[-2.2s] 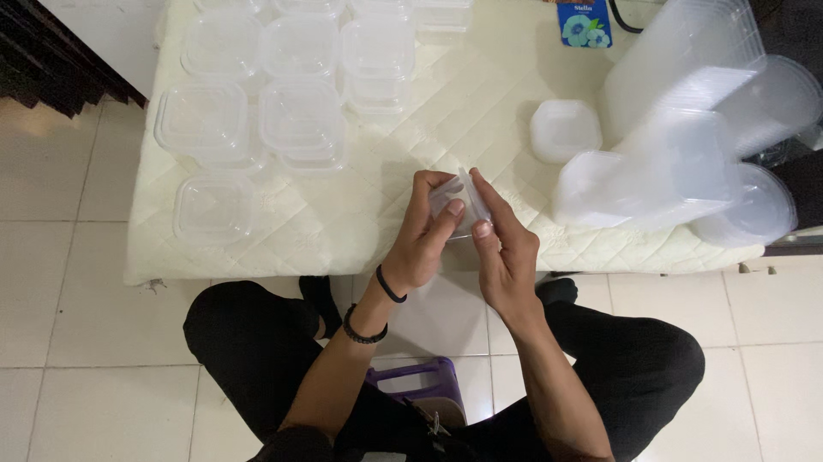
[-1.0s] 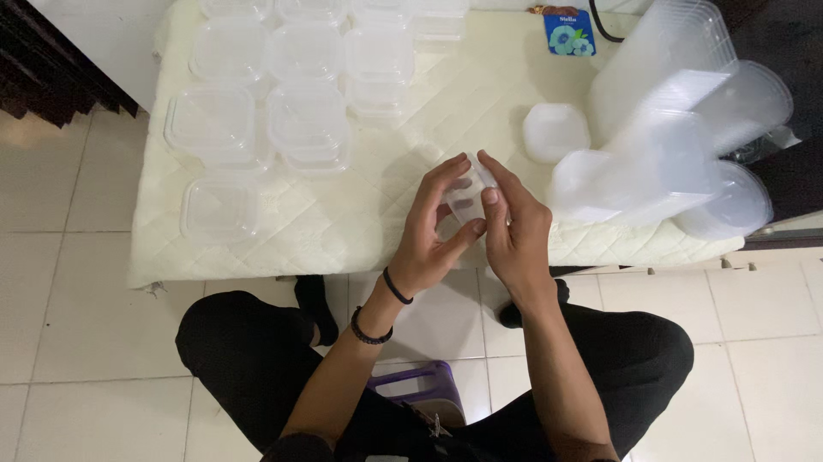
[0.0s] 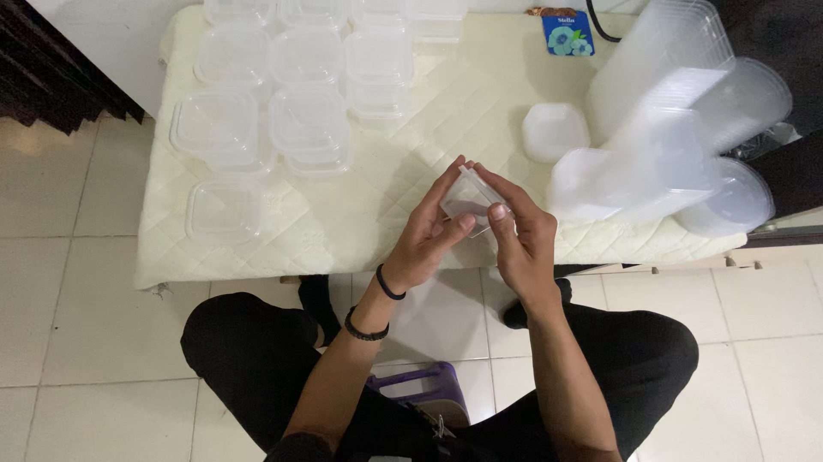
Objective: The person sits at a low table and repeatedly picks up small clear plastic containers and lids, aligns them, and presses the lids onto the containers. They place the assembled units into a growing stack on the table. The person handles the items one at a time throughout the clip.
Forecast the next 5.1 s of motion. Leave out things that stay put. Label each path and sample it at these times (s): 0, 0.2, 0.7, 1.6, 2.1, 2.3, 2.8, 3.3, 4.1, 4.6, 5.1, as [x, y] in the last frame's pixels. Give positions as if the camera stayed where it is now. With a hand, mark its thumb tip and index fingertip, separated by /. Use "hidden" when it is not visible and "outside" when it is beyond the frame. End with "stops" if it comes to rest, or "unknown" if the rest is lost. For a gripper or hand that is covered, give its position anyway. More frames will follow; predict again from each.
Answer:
small clear plastic container: [465, 205] [468, 207] [471, 211] [472, 207] [474, 206] [467, 204] [474, 206] [474, 206] [476, 209] [471, 221] [459, 237]
small clear plastic lid: [486, 195] [491, 200] [496, 201] [495, 195] [497, 193] [487, 190] [498, 198] [501, 199] [508, 195] [524, 198] [531, 192]
left hand: [468, 218]/[460, 161] [476, 221]/[461, 159] [489, 237]/[462, 164] [493, 236]/[463, 157] [486, 243]/[459, 156] [462, 215]/[456, 157] [479, 227]/[460, 161] [484, 236]/[464, 160] [489, 241]/[472, 165] [476, 248]/[473, 172] [444, 254]/[475, 188]
right hand: [490, 200]/[480, 169] [483, 202]/[483, 170] [483, 205]/[484, 171] [486, 201]/[485, 168] [488, 201]/[490, 165] [484, 205]/[481, 166] [485, 198]/[483, 168] [479, 206]/[487, 167] [503, 195]/[496, 167] [524, 201]/[513, 175] [512, 200]/[539, 164]

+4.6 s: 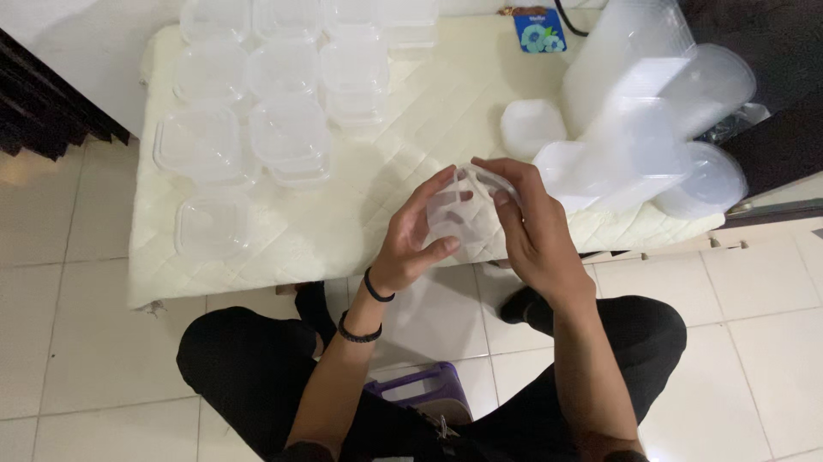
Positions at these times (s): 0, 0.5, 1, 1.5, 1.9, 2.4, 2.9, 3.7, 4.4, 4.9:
small clear plastic container: [453, 216] [440, 232] [432, 219] [422, 209] [421, 210] [422, 210] [423, 209] [430, 208] [598, 149] [574, 169]
small clear plastic lid: [496, 189] [502, 181] [493, 175] [554, 71] [528, 120] [525, 124] [521, 123] [526, 124] stops
left hand: [458, 242]/[451, 168] [427, 250]/[454, 184] [410, 226]/[453, 182] [402, 208]/[439, 172] [396, 208]/[437, 170] unknown
right hand: [499, 192]/[487, 167] [488, 192]/[511, 154] [508, 220]/[481, 196] [579, 105]/[572, 90] [542, 117]/[538, 110] [559, 145]/[547, 132] [537, 134]/[530, 125] [491, 151]/[489, 136] [580, 169]/[586, 179] [535, 193]/[563, 200]

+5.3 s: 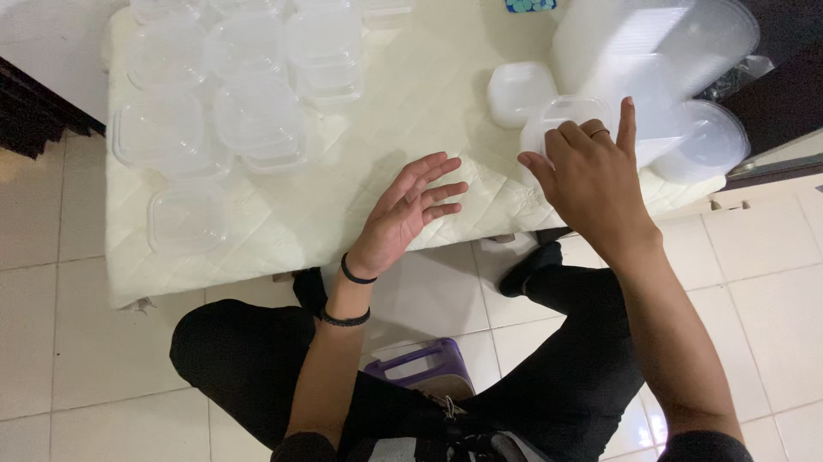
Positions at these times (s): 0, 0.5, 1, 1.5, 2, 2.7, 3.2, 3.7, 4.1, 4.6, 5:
small clear plastic container: [259, 123] [259, 123] [259, 123] [259, 123] [262, 121] [385, 216] [411, 221] [410, 203] stops
small clear plastic lid: [256, 112] [256, 112] [256, 112] [256, 112] [261, 108] [390, 198] [420, 205] [420, 187] [424, 186] [424, 174] [423, 181]
left hand: [414, 190]/[444, 155] [422, 190]/[446, 156] [352, 186]/[365, 149] [227, 210]/[245, 207] [232, 209]/[242, 197] [355, 206]/[387, 164] [396, 217]/[414, 163] [407, 207]/[403, 150] [407, 200]/[396, 149] [423, 206]/[380, 144] [414, 209]/[397, 150]
right hand: [523, 158]/[556, 164] [523, 161]/[555, 167] [498, 147]/[523, 134] [270, 159]/[247, 101] [271, 163]/[254, 108] [369, 243]/[365, 189] [416, 242]/[406, 197] [411, 223]/[408, 173] [414, 194]/[406, 160] [426, 189]/[417, 156] [424, 196]/[414, 160]

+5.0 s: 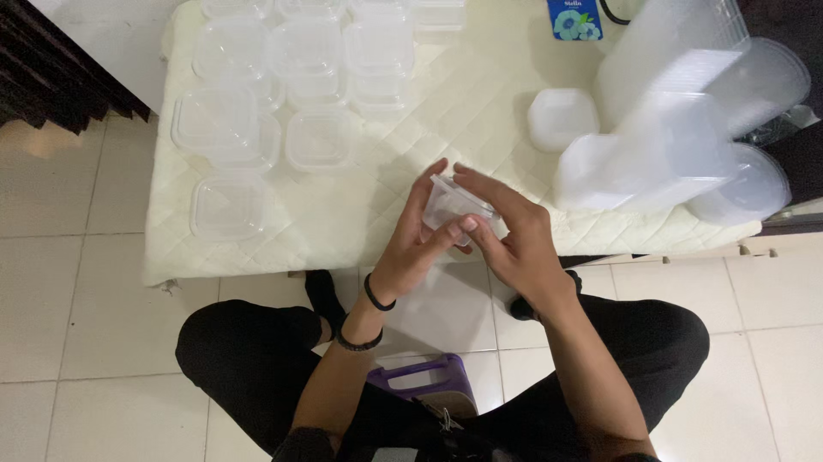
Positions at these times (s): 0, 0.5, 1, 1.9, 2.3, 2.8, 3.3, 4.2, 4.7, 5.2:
small clear plastic container: [451, 212] [456, 214] [460, 213] [468, 214] [461, 219] [453, 210] [460, 209] [455, 196] stops
small clear plastic lid: [463, 195] [469, 197] [477, 197] [489, 200] [518, 192] [563, 183] [614, 152] [567, 94] [561, 99] [557, 104]
left hand: [456, 223]/[440, 162] [467, 233]/[441, 158] [485, 244]/[448, 163] [479, 235]/[455, 167] [485, 242]/[462, 169] [480, 240]/[440, 154] [490, 238]/[452, 156] [477, 219]/[441, 151] stops
right hand: [468, 211]/[462, 175] [470, 208]/[459, 175] [467, 214]/[462, 169] [476, 198]/[470, 162] [504, 186]/[495, 160] [591, 184]/[582, 170] [647, 145]/[649, 145] [606, 95]/[607, 60] [601, 96]/[609, 98] [562, 90]/[571, 82]

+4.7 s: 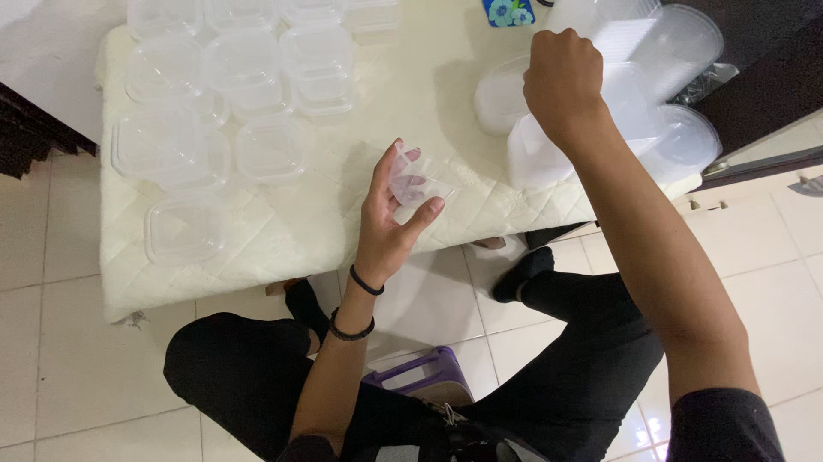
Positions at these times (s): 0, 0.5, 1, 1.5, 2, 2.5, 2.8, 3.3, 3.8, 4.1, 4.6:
small clear plastic container: [418, 182] [419, 182] [420, 181] [421, 181] [420, 178] [497, 184] [563, 113] [549, 132] [546, 135] [530, 140] [530, 140]
small clear plastic lid: [507, 81] [502, 85] [501, 94] [498, 96] [508, 91] stops
left hand: [441, 202]/[398, 141] [443, 204]/[400, 141] [442, 204]/[400, 140] [444, 204]/[401, 140] [443, 202]/[403, 139] [451, 210]/[406, 139] [449, 201]/[413, 142] [449, 201]/[424, 149] [454, 203]/[435, 156] [443, 204]/[429, 159] [327, 185]/[308, 161]
right hand: [542, 74]/[550, 75] [504, 71]/[511, 63] [476, 107]/[506, 100] [480, 98]/[499, 87] [419, 167]/[418, 159] [475, 178]/[470, 172] [543, 140]/[540, 138] [528, 159]/[537, 158] [511, 171]/[535, 157] [510, 163]/[538, 126] [390, 211]/[399, 162]

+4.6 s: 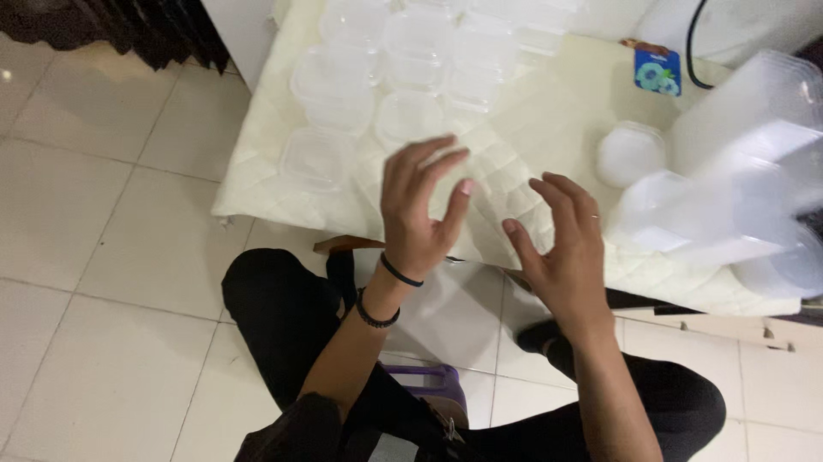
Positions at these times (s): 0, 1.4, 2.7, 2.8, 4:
small clear container with lid: [316, 160] [477, 233] [502, 255] [502, 255] [495, 251]
left hand: [468, 180]/[463, 153] [496, 238]/[482, 186] [481, 194]/[478, 216] [480, 193]/[478, 215] [471, 187]/[473, 211]
right hand: [507, 224]/[536, 183] [453, 270]/[483, 204] [527, 246]/[498, 222] [527, 250]/[498, 223] [513, 261]/[499, 222]

